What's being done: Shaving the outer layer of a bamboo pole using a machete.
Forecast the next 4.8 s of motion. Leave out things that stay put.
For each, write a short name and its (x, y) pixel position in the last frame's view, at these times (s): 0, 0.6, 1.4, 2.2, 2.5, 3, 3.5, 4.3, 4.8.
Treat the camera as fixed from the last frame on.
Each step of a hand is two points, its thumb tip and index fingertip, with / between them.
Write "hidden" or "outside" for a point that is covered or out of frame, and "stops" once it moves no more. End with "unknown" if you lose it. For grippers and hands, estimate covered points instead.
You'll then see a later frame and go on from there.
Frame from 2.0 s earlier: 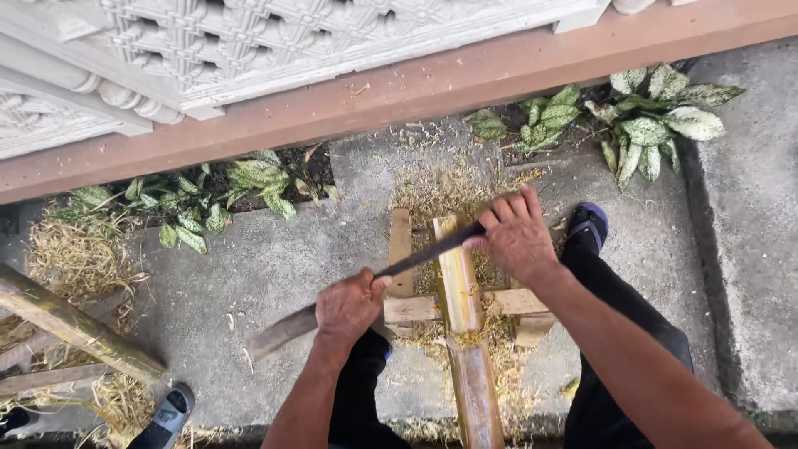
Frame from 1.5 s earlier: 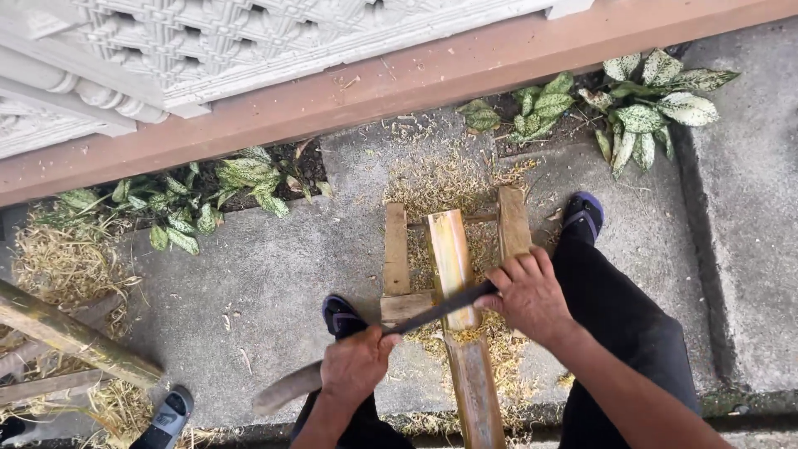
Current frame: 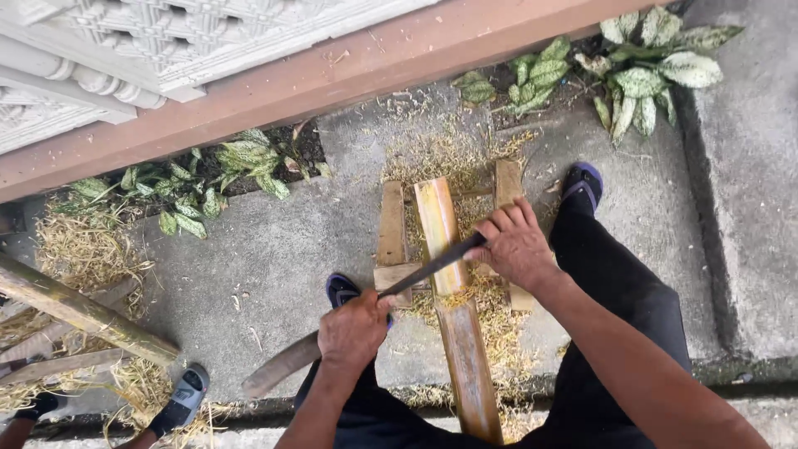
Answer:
machete with wooden handle: (389, 292) (403, 320) (402, 308) (393, 302) (393, 298) (391, 309) (382, 314) (401, 287) (414, 309)
left hand: (391, 298)/(373, 310) (404, 318)/(382, 330) (403, 314)/(384, 322) (394, 305)/(375, 312) (391, 305)/(373, 311) (390, 312)/(373, 319) (378, 323)/(362, 325) (400, 297)/(389, 304) (407, 309)/(395, 303)
right hand: (468, 258)/(479, 224) (480, 287)/(489, 253) (484, 283)/(496, 254) (478, 283)/(492, 252) (476, 283)/(492, 252) (470, 293)/(485, 260) (473, 291)/(491, 265) (629, 286)/(674, 254) (630, 306)/(668, 270)

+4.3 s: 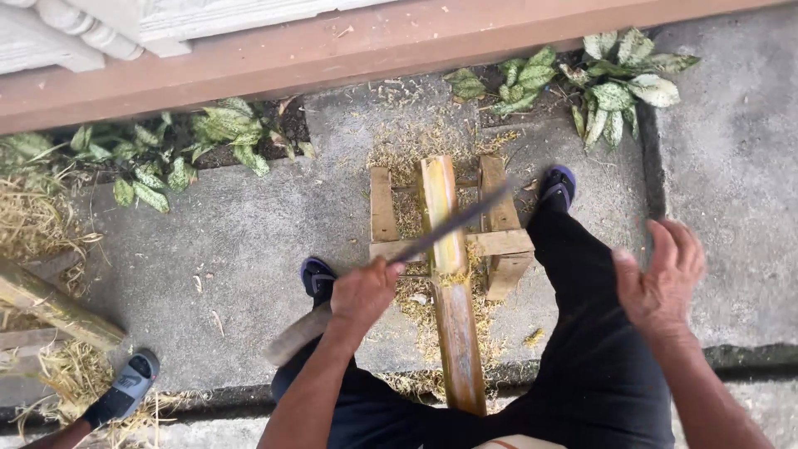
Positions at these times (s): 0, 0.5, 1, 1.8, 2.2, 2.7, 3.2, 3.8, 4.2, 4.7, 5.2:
machete with wooden handle: (399, 261) (411, 282) (409, 258) (420, 253) (430, 279) (430, 280) (420, 286) (444, 286) (447, 280) (445, 286) (454, 269)
partly shaved yellow bamboo pole: (453, 287) (453, 287) (453, 287) (453, 287) (453, 287) (453, 287) (453, 287) (451, 274) (443, 265) (448, 239) (455, 237)
left hand: (400, 269)/(385, 278) (407, 280)/(391, 278) (410, 267)/(397, 267) (421, 270)/(405, 272) (422, 280)/(402, 285) (426, 284)/(408, 293) (422, 298)/(406, 300) (442, 290)/(423, 301) (444, 292)/(424, 298) (444, 289)/(425, 294) (459, 277)/(445, 277)
right hand: (616, 249)/(652, 221) (608, 274)/(638, 243) (599, 258)/(626, 233) (606, 261)/(630, 236) (602, 261)/(627, 235) (593, 259)/(619, 233) (458, 336)/(481, 300) (446, 376)/(474, 339) (450, 358)/(475, 317) (443, 321)/(481, 294) (454, 312)/(480, 284)

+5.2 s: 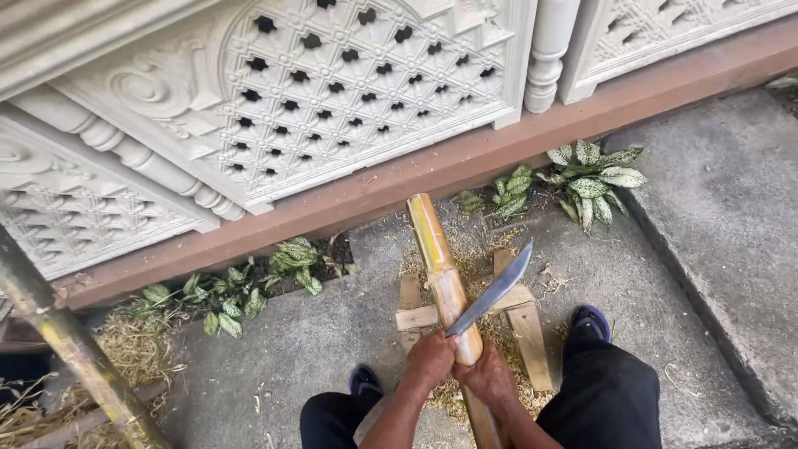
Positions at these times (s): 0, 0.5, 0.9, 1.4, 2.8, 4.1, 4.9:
machete with wooden handle: (453, 332) (451, 320) (426, 354) (395, 283) (406, 280) (424, 295) (415, 290)
partly shaved yellow bamboo pole: (451, 304) (447, 303) (454, 331) stops
left hand: (456, 336)/(448, 342) (455, 319)/(445, 330) (425, 359)/(411, 370) (391, 289)/(377, 303) (401, 281)/(393, 293) (416, 301)/(401, 308) (408, 299)/(398, 316)
right hand: (453, 365)/(478, 343) (464, 380)/(480, 362) (482, 341)/(488, 316) (451, 268)/(471, 255) (459, 328)/(491, 290) (458, 437)/(494, 392) (461, 443)/(495, 393)

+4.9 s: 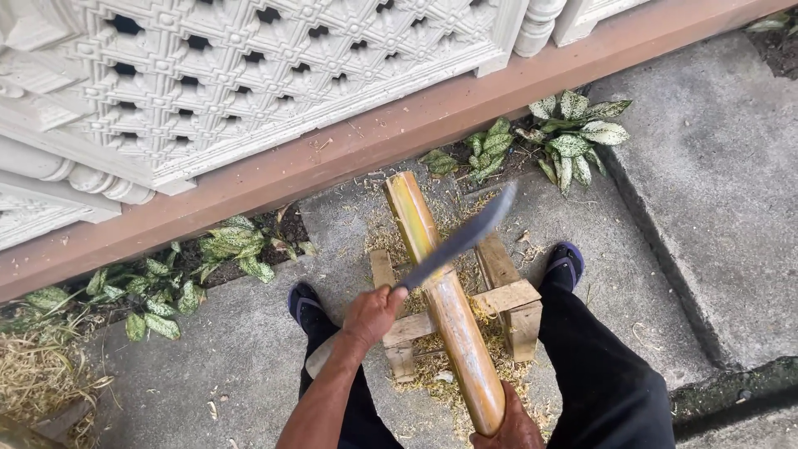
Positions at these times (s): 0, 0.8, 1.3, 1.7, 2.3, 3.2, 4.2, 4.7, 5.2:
machete with wooden handle: (411, 279) (409, 275) (406, 276) (387, 271) (392, 264) (400, 272) (408, 258) (424, 305) (425, 306)
left hand: (405, 291)/(393, 310) (413, 277)/(393, 285) (414, 283)/(393, 291) (394, 287)/(385, 284) (398, 271)/(388, 280) (403, 276)/(397, 293) (414, 260)/(399, 269) (431, 308)/(417, 319) (426, 312)/(410, 323)
right hand: (476, 434)/(503, 376) (473, 420)/(506, 367) (473, 411)/(506, 362) (466, 408)/(501, 360) (466, 415)/(500, 362) (469, 414)/(497, 365) (471, 404)/(485, 369) (467, 400)/(481, 366) (470, 414)/(505, 367)

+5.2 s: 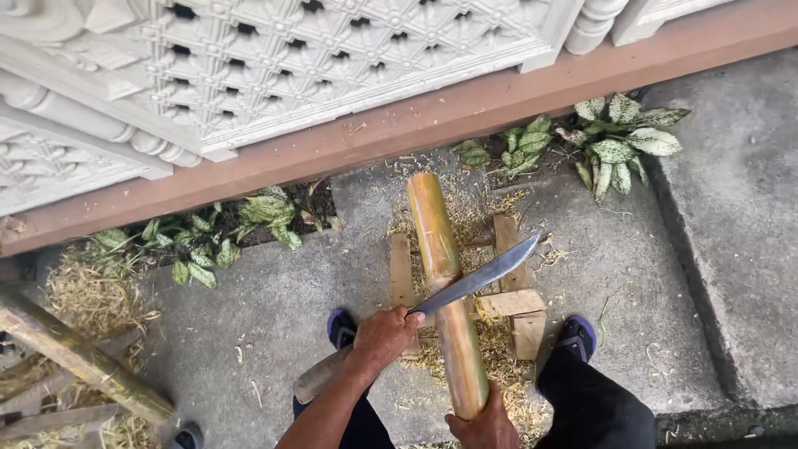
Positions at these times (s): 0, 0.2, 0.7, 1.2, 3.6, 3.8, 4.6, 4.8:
machete with wooden handle: (420, 309) (412, 281) (399, 254) (406, 260) (370, 352) (366, 358) (379, 355) (384, 347)
partly shaved yellow bamboo pole: (450, 309) (453, 313) (446, 307) (451, 293) hidden (479, 302) (497, 333) (500, 327)
left hand: (419, 316)/(403, 323) (415, 284)/(399, 289) (404, 260)/(390, 267) (408, 277)/(400, 267) (379, 356)/(382, 363) (375, 359)/(377, 363) (387, 354)/(388, 360) (394, 347)/(395, 351)

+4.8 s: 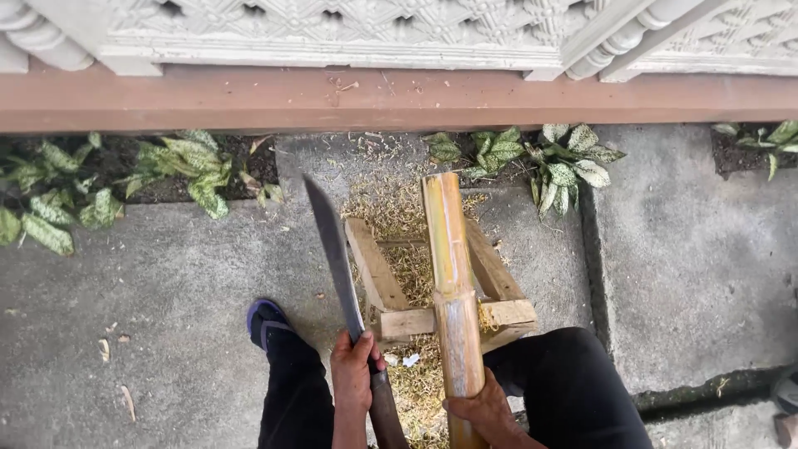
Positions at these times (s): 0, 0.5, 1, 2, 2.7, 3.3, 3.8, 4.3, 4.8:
machete with wooden handle: (357, 329) (362, 328) (352, 313) (367, 193) (371, 194) (376, 227) (386, 298) (372, 218) (369, 191)
partly shaved yellow bamboo pole: (456, 309) (465, 286) (436, 287) (416, 312) stops
left hand: (369, 330)/(369, 334) (374, 329)/(376, 333) (360, 322)/(370, 333) (377, 196)/(354, 210) (380, 191)/(352, 209) (385, 227)/(357, 241) (390, 299)/(361, 313) (378, 224)/(350, 241) (374, 189)/(346, 206)
right hand: (447, 399)/(471, 370) (458, 375)/(472, 345) (454, 382)/(474, 369) (456, 174)/(462, 150) (453, 175)/(465, 151) (458, 209)/(469, 187) (466, 276)/(480, 254) (456, 204)/(471, 191) (452, 174)/(464, 151)

